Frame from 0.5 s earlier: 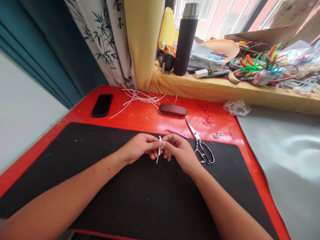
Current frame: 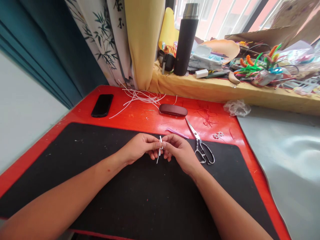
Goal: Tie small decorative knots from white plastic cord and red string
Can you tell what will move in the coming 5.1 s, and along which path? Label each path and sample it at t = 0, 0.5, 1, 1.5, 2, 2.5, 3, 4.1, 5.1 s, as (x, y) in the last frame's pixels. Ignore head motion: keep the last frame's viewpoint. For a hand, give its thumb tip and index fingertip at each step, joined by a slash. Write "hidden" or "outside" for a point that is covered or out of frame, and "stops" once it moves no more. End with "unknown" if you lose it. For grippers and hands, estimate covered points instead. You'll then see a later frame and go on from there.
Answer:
short knotted white plastic cord: (161, 147) (160, 147) (161, 147) (161, 147) (161, 146) (161, 139) (163, 141) stops
left hand: (168, 145)/(161, 152) (168, 145)/(161, 152) (168, 145)/(161, 152) (167, 144)/(161, 151) (166, 143)/(160, 149) (164, 140)/(163, 143) (163, 138)/(163, 143) (163, 141)/(160, 139) (164, 143)/(161, 139)

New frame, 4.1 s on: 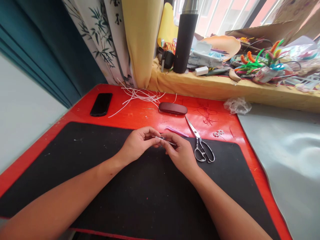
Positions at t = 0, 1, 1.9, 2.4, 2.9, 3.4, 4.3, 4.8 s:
right hand: (161, 141)/(159, 137) (162, 141)/(160, 142) (162, 142)/(160, 143) (162, 143)/(159, 143) (160, 144)/(158, 145) (161, 145)/(158, 146) (165, 140)/(164, 142) (167, 139)/(166, 140)

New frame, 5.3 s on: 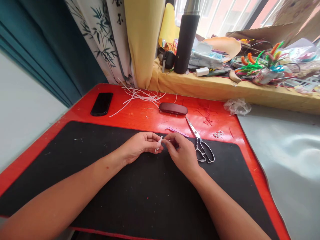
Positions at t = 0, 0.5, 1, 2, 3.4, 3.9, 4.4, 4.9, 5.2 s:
left hand: (164, 146)/(161, 142) (163, 142)/(159, 139) (162, 144)/(159, 139) (166, 146)/(160, 142) (165, 145)/(160, 141) (165, 141)/(158, 137) (164, 140)/(160, 137) stops
right hand: (166, 141)/(165, 143) (162, 143)/(159, 145) (165, 135)/(163, 141) (160, 144)/(164, 146) (161, 140)/(162, 143) (160, 143)/(158, 140) (163, 143)/(160, 139) stops

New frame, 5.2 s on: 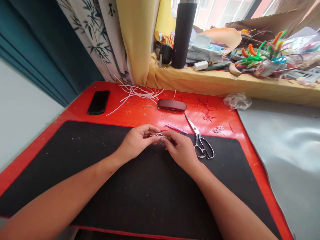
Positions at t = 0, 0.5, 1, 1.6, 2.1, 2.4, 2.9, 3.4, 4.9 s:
left hand: (162, 139)/(159, 133) (162, 141)/(163, 134) (161, 138)/(161, 134) (161, 137)/(160, 134) (160, 137)/(159, 133) (159, 138)/(160, 134) (158, 138)/(161, 135) (159, 138)/(161, 134) (159, 139)/(160, 139)
right hand: (162, 139)/(159, 137) (162, 140)/(160, 137) (162, 140)/(159, 137) (161, 139)/(159, 137) (161, 137)/(161, 141) (161, 137)/(162, 140) (161, 136)/(163, 141) (160, 137)/(163, 143) (161, 137)/(163, 145)

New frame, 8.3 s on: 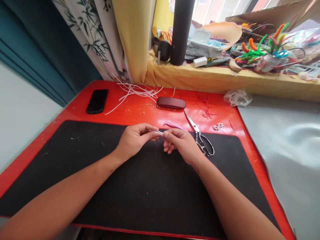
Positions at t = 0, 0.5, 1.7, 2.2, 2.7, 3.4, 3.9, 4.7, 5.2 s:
left hand: (160, 133)/(159, 131) (159, 138)/(161, 136) (160, 137)/(160, 137) (160, 138)/(160, 136) (160, 138)/(161, 136) (160, 139)/(161, 136) (160, 139)/(161, 137) (160, 139)/(161, 137) (159, 135)/(157, 134)
right hand: (162, 132)/(163, 140) (162, 132)/(163, 143) (161, 134)/(161, 142) (158, 135)/(158, 144) (158, 135)/(158, 144) (159, 136)/(157, 144) (158, 136)/(158, 144) (159, 137)/(159, 145) (160, 136)/(161, 135)

